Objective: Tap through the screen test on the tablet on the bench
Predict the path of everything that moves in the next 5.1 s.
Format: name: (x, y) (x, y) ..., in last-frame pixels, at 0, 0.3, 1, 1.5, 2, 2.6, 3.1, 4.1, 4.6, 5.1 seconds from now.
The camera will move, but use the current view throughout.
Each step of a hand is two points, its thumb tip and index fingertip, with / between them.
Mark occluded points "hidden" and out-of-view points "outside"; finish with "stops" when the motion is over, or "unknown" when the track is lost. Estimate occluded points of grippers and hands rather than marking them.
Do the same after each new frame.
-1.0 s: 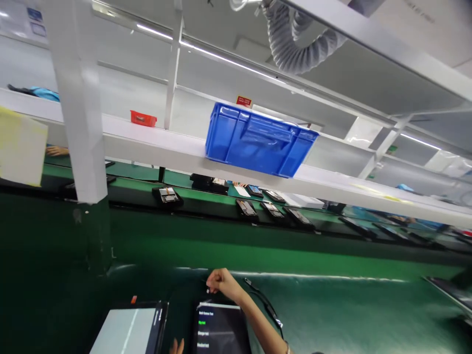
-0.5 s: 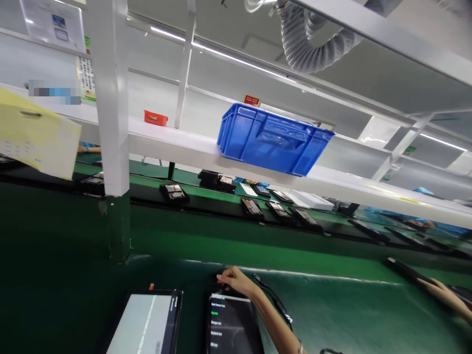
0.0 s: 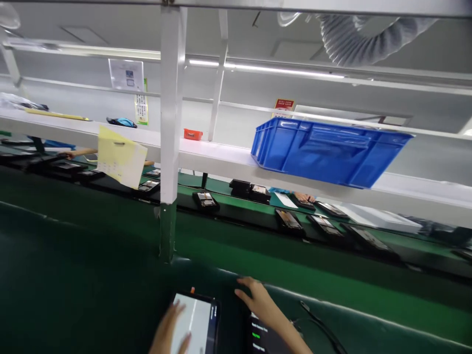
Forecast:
right hand: (237, 291)/(235, 284) (197, 274)/(193, 276) (191, 286)/(190, 288) (192, 286)/(190, 288) (193, 286)/(191, 288) (194, 286)/(191, 288) stops

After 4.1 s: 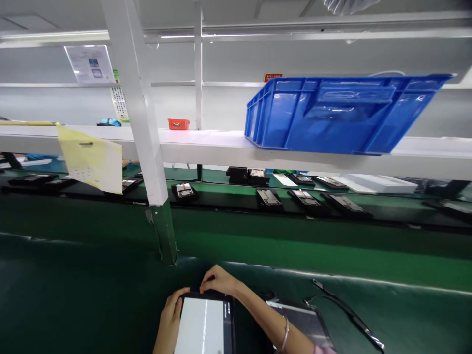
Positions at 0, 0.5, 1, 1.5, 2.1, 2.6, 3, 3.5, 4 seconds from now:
left hand: (182, 295)/(188, 291) (180, 296)/(186, 290) (181, 295)/(186, 290) (180, 291)/(186, 288) (187, 293)/(189, 291) (185, 305)/(189, 287) (184, 301)/(191, 291) stops
right hand: (202, 289)/(199, 291) (200, 291)/(199, 291) (201, 291)/(200, 290) outside/(227, 288) outside/(230, 286) (210, 278)/(207, 271) (198, 288)/(198, 289) (199, 289)/(199, 290) (200, 291)/(200, 289)

